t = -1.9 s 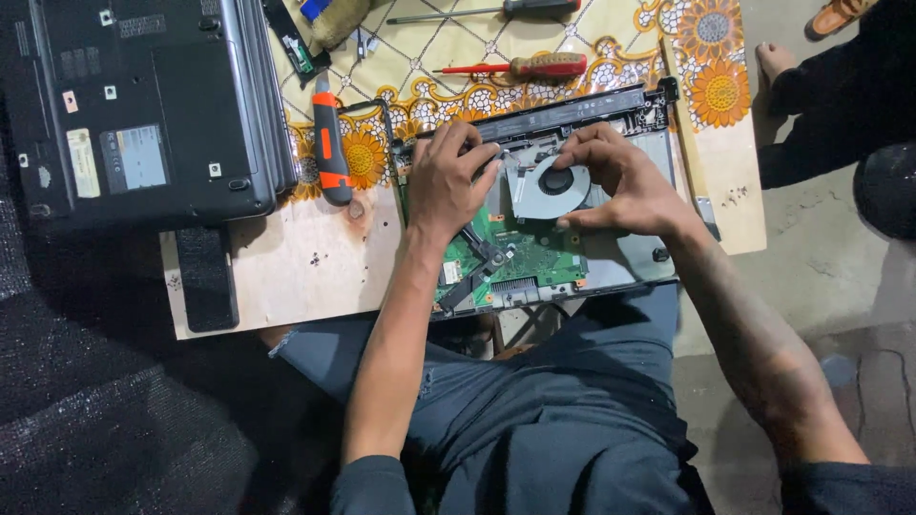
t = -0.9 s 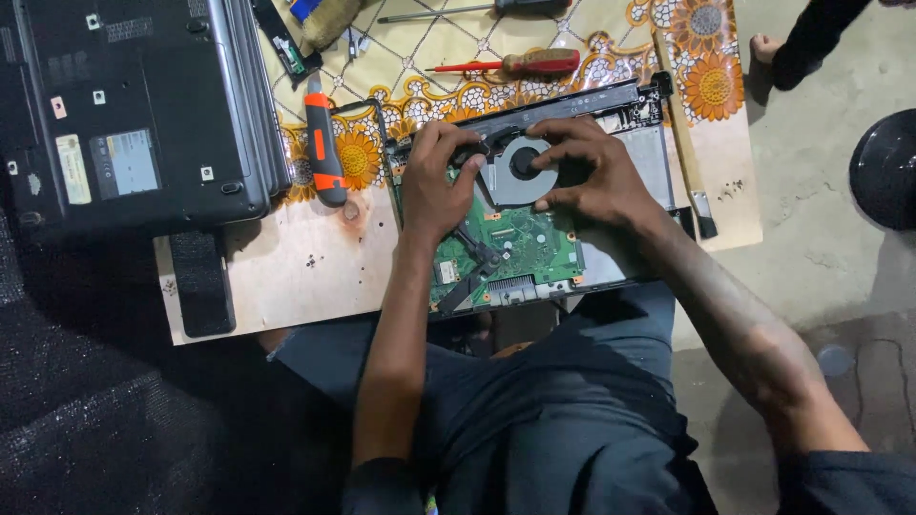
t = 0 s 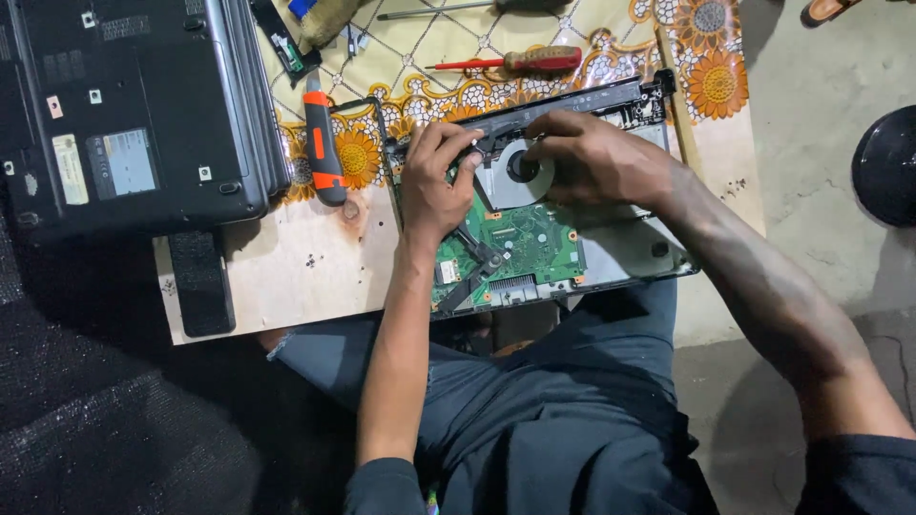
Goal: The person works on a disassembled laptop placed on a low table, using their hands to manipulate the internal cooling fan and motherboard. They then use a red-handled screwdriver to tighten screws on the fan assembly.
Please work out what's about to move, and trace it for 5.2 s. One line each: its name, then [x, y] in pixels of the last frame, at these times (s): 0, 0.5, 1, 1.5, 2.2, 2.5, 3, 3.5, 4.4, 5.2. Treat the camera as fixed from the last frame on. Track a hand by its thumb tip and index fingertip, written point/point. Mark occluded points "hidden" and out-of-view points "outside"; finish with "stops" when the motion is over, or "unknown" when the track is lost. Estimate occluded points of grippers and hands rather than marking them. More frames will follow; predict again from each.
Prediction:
right hand: [548, 193]/[530, 162] [549, 192]/[530, 161] [547, 190]/[533, 170] [546, 194]/[544, 185] [548, 187]/[540, 167] [547, 191]/[545, 166] [544, 194]/[531, 159] [542, 197]/[534, 168] [540, 196]/[539, 174] [541, 190]/[539, 176]

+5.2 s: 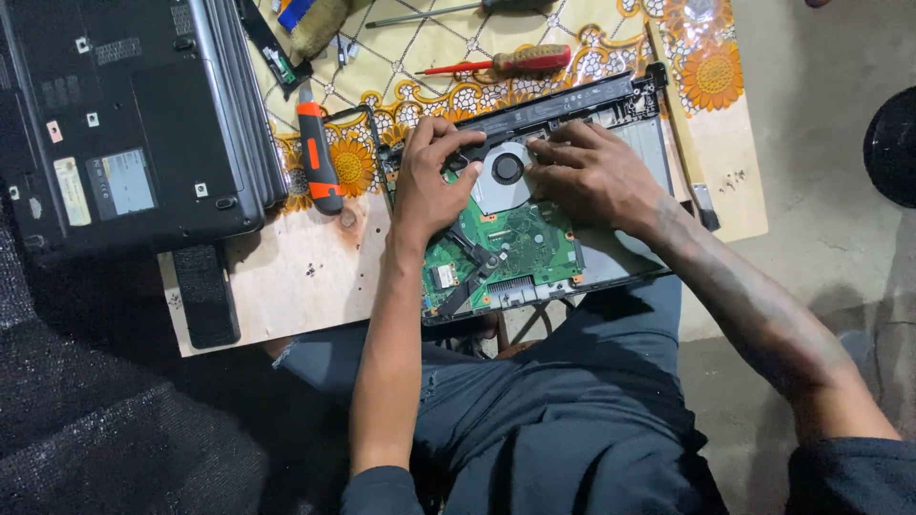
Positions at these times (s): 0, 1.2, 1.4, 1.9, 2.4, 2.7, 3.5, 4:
left hand: [475, 167]/[482, 140] [458, 164]/[463, 150] [453, 171]/[458, 164] [457, 181]/[459, 175] [458, 179]/[458, 175] [455, 175]/[459, 173] [464, 176]/[459, 172] [452, 179]/[460, 172]
right hand: [536, 191]/[534, 177] [519, 151]/[507, 137] [505, 144]/[504, 135] [504, 149]/[498, 131] [508, 156]/[503, 140] [504, 156]/[501, 141] [505, 158]/[501, 143] [491, 153]/[500, 148]

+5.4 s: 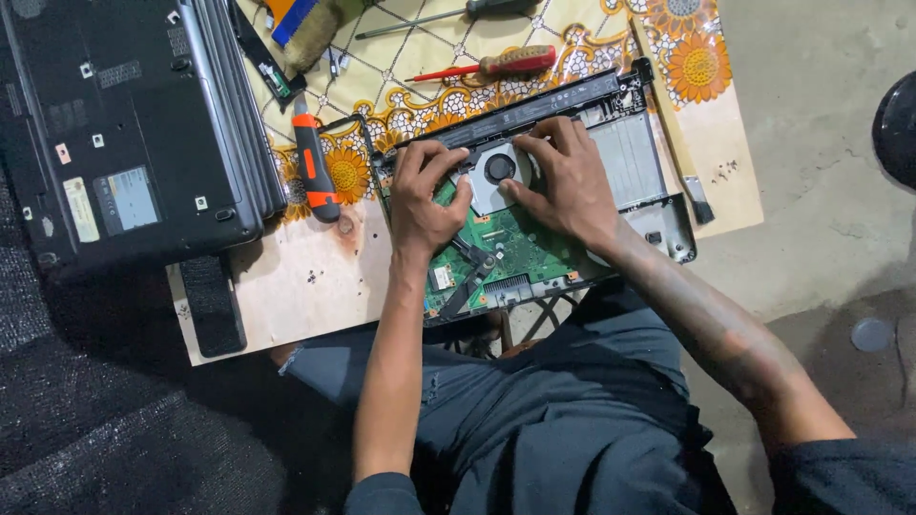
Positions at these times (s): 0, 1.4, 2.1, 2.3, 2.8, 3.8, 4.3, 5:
silver laptop cooling fan: [495, 175] [493, 173] [489, 172] [489, 171] [489, 171] [481, 179] [478, 182] [496, 177]
left hand: [458, 182]/[465, 162] [450, 175]/[452, 153] [455, 161]/[449, 148] [454, 160]/[448, 148] [447, 170]/[447, 142] [425, 218]/[439, 165] [427, 218]/[442, 169] [453, 194]/[440, 158]
right hand: [510, 180]/[518, 148] [504, 182]/[516, 146] [504, 181]/[509, 139] [502, 180]/[509, 141] [503, 177]/[510, 136] [497, 189]/[480, 148] [496, 192]/[476, 150] [506, 181]/[526, 147]

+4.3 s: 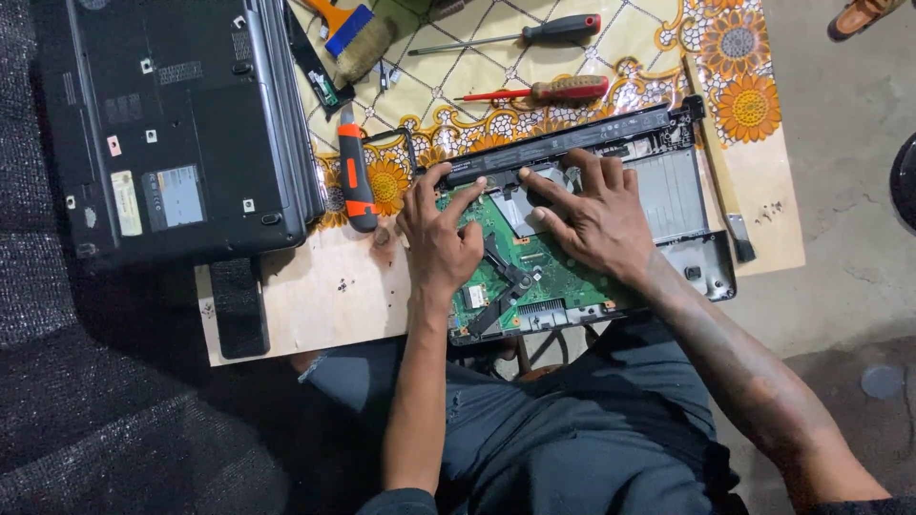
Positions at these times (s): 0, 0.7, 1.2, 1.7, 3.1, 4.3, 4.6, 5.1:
silver laptop cooling fan: [521, 202] [538, 198] [540, 196] [539, 198] [547, 196] stops
left hand: [463, 233]/[483, 186] [495, 212]/[484, 175] [511, 183]/[514, 172] [507, 185]/[504, 178] [519, 177]/[519, 170] [518, 175]/[515, 168] [509, 175]/[516, 168] [501, 174]/[516, 162]
right hand: [539, 214]/[522, 170] [549, 203]/[570, 171] [549, 205]/[569, 176] [547, 208]/[566, 178] [551, 210]/[569, 179] [565, 199]/[570, 171] [575, 192]/[573, 168] [572, 191]/[571, 173]

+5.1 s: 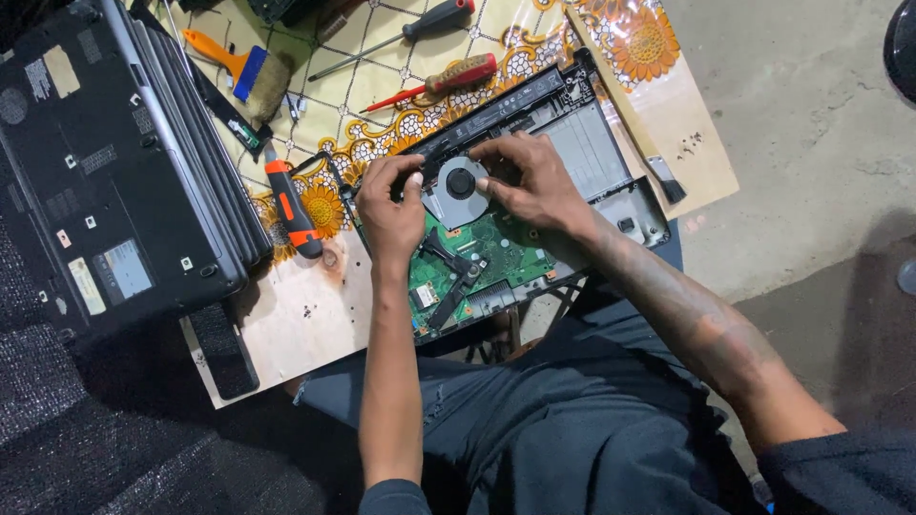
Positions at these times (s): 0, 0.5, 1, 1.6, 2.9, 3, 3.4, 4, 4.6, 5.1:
left hand: [413, 175]/[421, 160] [429, 183]/[432, 161] [427, 183]/[429, 154] [428, 187]/[427, 166] [426, 186]/[417, 168] [428, 184]/[416, 169] [431, 184]/[415, 170] [435, 181]/[413, 171] [403, 200]/[406, 171] [397, 203]/[403, 177]
right hand: [475, 176]/[474, 157] [474, 178]/[472, 157] [472, 179]/[472, 159] [476, 184]/[469, 156] [479, 192]/[478, 180] [479, 194]/[478, 180] [479, 196]/[479, 182] [509, 170]/[495, 162] [481, 190]/[470, 173] [479, 199]/[471, 181]

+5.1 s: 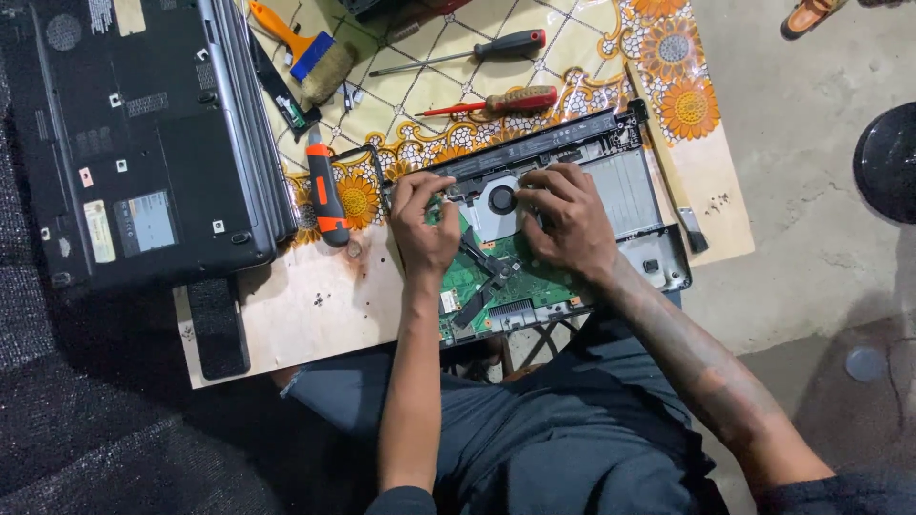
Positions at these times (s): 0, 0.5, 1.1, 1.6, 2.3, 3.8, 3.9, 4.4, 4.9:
red-handled screwdriver: [502, 102] [502, 102] [502, 102] [502, 102] [502, 102] [502, 102] [502, 102] [505, 104] [602, 246]
left hand: [440, 206]/[453, 183] [433, 209]/[446, 183] [428, 205]/[437, 182] [503, 269]/[502, 243] [360, 324]/[358, 312] [427, 325]/[429, 319] [430, 325]/[432, 320] [449, 344]/[452, 335] [445, 332]/[452, 326]
right hand: [521, 216]/[515, 199] [546, 190]/[536, 182] [546, 195]/[532, 188] [546, 191]/[531, 188] [650, 182]/[639, 175] [561, 280]/[556, 272] [548, 275]/[544, 268] [525, 108]/[523, 73] [620, 249]/[652, 202]

